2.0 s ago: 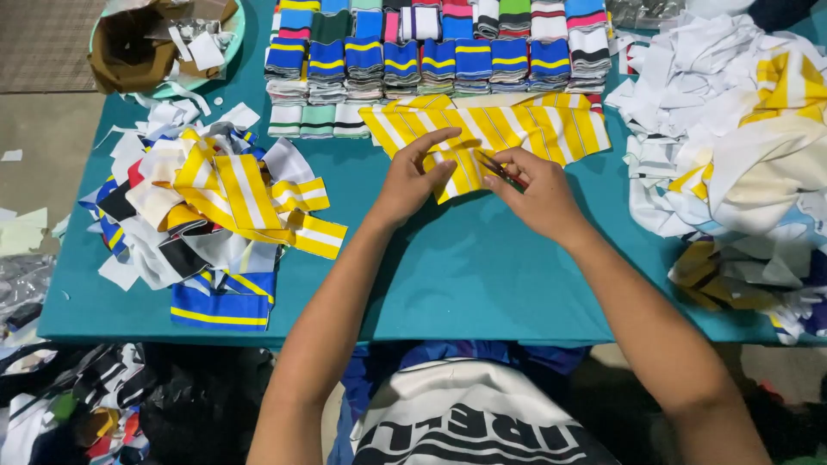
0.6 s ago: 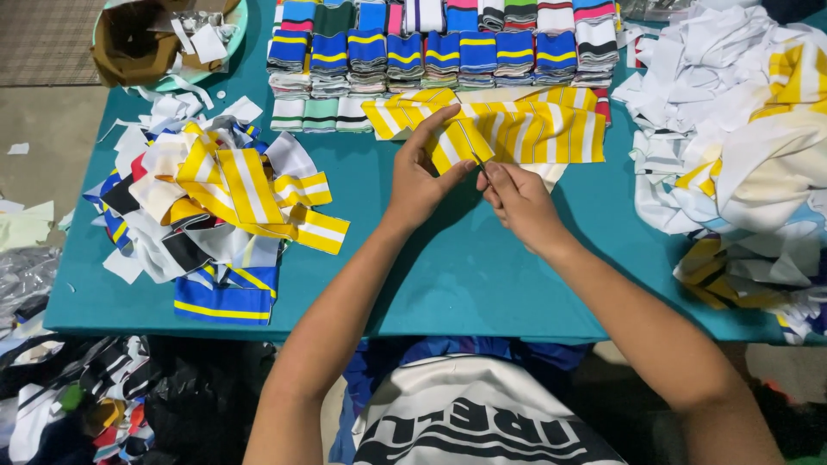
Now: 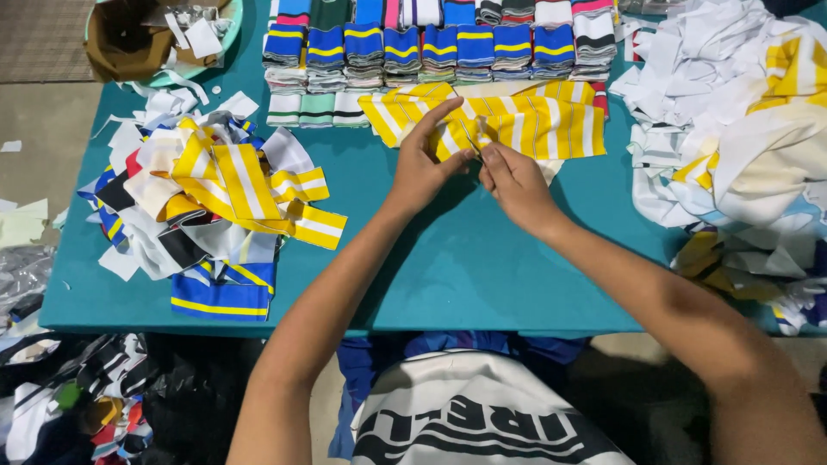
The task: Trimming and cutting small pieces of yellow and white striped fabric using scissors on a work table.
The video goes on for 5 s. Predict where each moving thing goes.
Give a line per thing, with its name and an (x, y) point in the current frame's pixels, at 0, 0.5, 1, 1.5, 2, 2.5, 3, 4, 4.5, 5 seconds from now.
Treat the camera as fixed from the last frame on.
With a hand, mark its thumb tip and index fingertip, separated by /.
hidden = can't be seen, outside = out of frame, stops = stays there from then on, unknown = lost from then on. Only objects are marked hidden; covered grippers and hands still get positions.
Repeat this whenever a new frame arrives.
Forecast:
left hand: (471, 150)/(460, 95) (460, 135)/(452, 92) (468, 143)/(453, 93) (458, 130)/(448, 95) (467, 142)/(451, 91) (470, 146)/(454, 91) (471, 148)/(458, 92) stops

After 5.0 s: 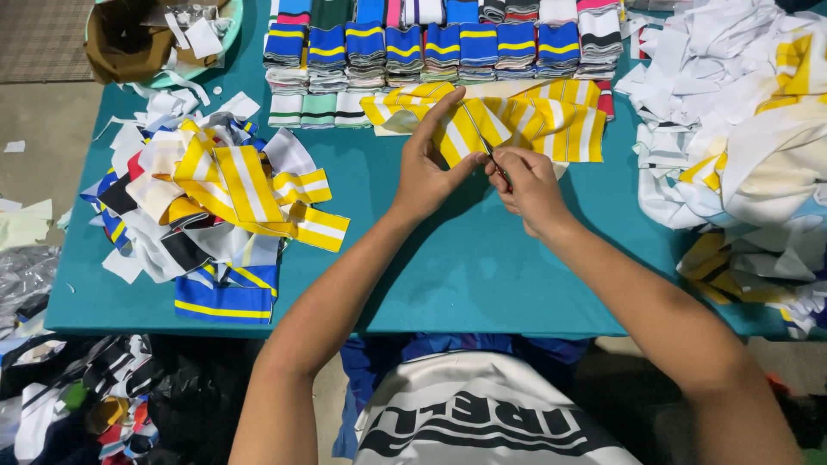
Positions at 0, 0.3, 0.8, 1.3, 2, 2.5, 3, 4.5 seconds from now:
small thread snip scissors: (491, 155) (494, 156) (495, 156) (496, 156) (501, 161) (503, 159) (502, 159) (510, 156)
left hand: (484, 153)/(462, 89) (492, 161)/(468, 92) (496, 164)/(469, 91) (499, 169)/(472, 94) (500, 173)/(475, 95) (503, 178)/(481, 98) (502, 177)/(478, 96) (509, 195)/(494, 101)
right hand: (499, 150)/(486, 175) (496, 145)/(494, 182) (498, 144)/(496, 177) (500, 145)/(497, 173) (500, 144)/(500, 173) (500, 140)/(506, 173) (502, 143)/(504, 176) (511, 138)/(503, 171)

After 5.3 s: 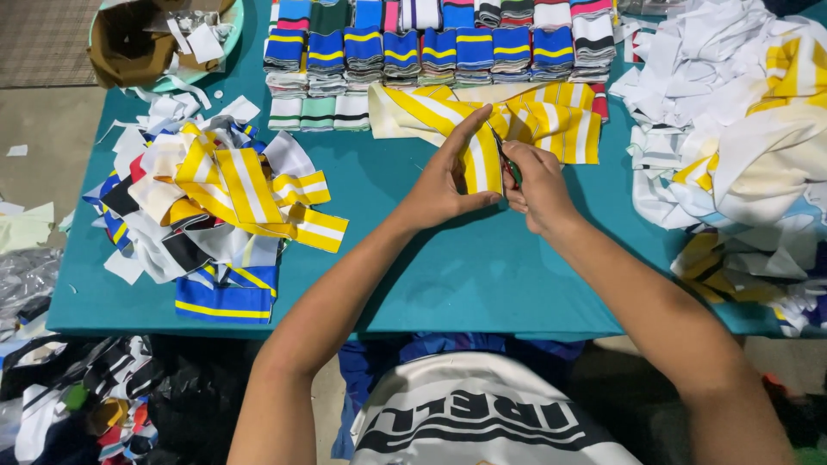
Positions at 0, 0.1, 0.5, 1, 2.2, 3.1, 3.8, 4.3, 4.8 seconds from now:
small thread snip scissors: (505, 156) (504, 154) (511, 142) (531, 127) (611, 104) (520, 148) (487, 168) (493, 173) (487, 164)
left hand: (501, 196)/(492, 106) (501, 193)/(488, 104) (431, 118)/(436, 94) (442, 137)/(443, 78) (434, 135)/(438, 89) (450, 157)/(452, 128) (465, 153)/(456, 100) (473, 161)/(461, 98) (477, 162)/(461, 100)
right hand: (505, 141)/(503, 175) (505, 140)/(498, 176) (486, 152)/(507, 117) (528, 132)/(524, 121) (596, 89)/(592, 80) (497, 137)/(500, 143) (492, 157)/(498, 189) (490, 152)/(486, 188) (486, 154)/(475, 151)

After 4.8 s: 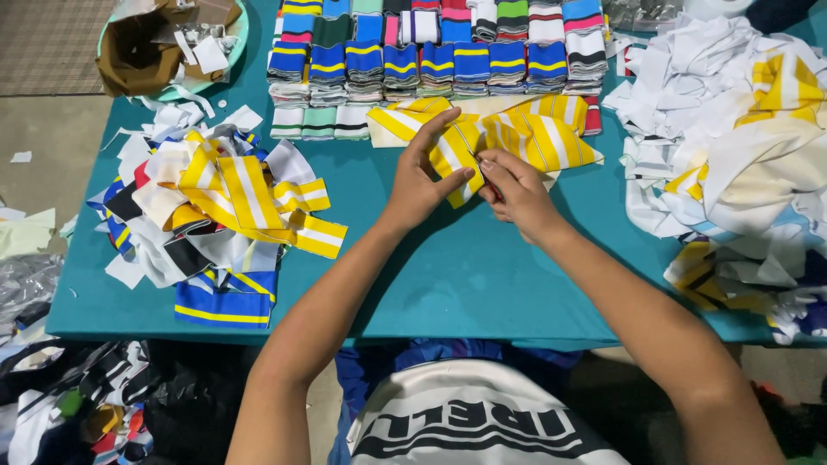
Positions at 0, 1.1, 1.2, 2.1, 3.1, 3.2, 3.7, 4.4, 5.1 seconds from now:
right hand: (484, 162)/(473, 159) (489, 159)/(477, 167) (489, 159)/(476, 167) (484, 162)/(472, 164) (488, 162)/(476, 167) (487, 162)/(475, 169) (488, 163)/(478, 187) (490, 157)/(486, 188) (488, 159)/(485, 184)

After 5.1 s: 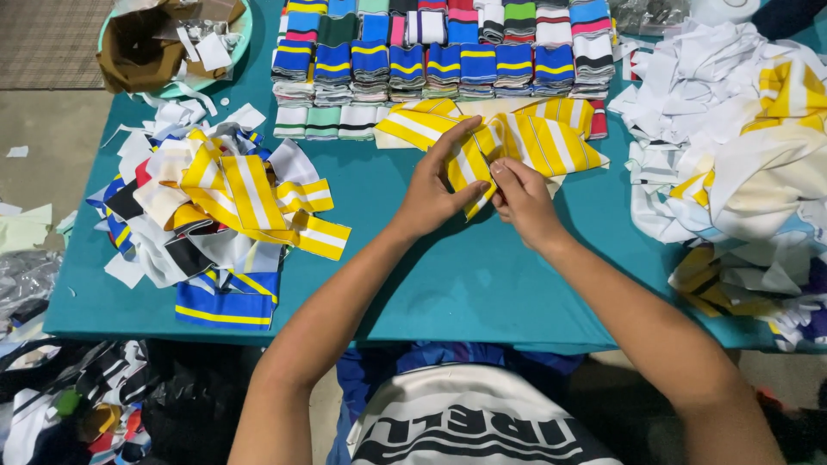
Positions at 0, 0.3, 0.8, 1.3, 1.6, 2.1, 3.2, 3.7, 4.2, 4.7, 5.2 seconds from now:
yellow and white striped fabric: (496, 137) (496, 137) (495, 137) (497, 138) (496, 137) (498, 137) (496, 138) (484, 146) (479, 144) (475, 150) (485, 155)
small thread snip scissors: (494, 174) (495, 176) (497, 178) (498, 180) (499, 181) (500, 182) (502, 184) (520, 160) (536, 145) (554, 136) (569, 141)
left hand: (486, 184)/(477, 119) (483, 180)/(472, 114) (489, 186)/(479, 118) (494, 195)/(486, 118) (492, 196)/(486, 117) (495, 203)/(491, 118) (494, 206)/(486, 114) (424, 133)/(426, 103) (438, 166)/(439, 127) (403, 156)/(407, 126) (428, 166)/(442, 149)
right hand: (494, 162)/(490, 188) (497, 160)/(493, 187) (497, 158)/(495, 187) (495, 156)/(500, 190) (497, 157)/(498, 188) (498, 157)/(499, 188) (498, 158)/(499, 187) (518, 163)/(520, 155) (539, 155)/(536, 142) (548, 147)/(550, 134) (540, 166)/(569, 162)

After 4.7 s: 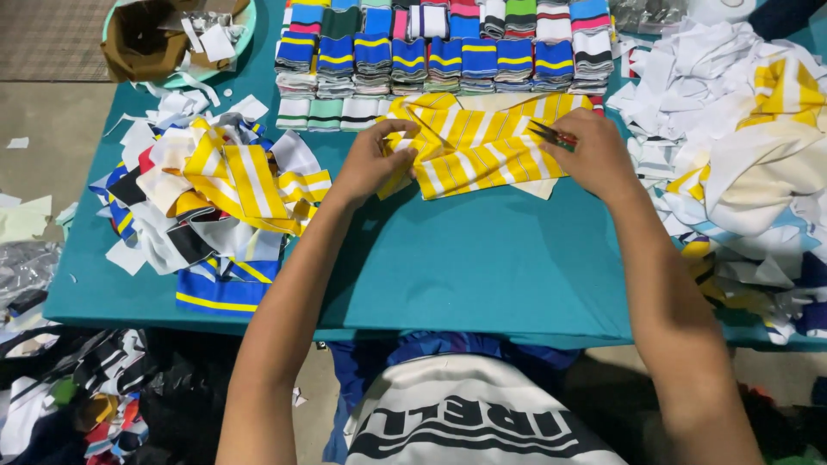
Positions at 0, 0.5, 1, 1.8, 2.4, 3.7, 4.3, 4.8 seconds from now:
yellow and white striped fabric: (476, 147) (485, 152) (509, 140) (488, 134) stops
small thread snip scissors: (553, 134) (568, 139) (666, 90) (478, 170) (484, 166) (487, 167) stops
left hand: (404, 153)/(408, 123) (429, 162)/(442, 146) (439, 148)/(459, 131) (460, 153)/(450, 101) (474, 163)/(456, 103) (479, 167)/(454, 99) (484, 173)/(456, 101) (484, 174)/(457, 101)
right hand: (547, 145)/(549, 131) (539, 163)/(567, 160) (623, 78)/(660, 69) (492, 162)/(484, 195) (491, 156)/(485, 182) stops

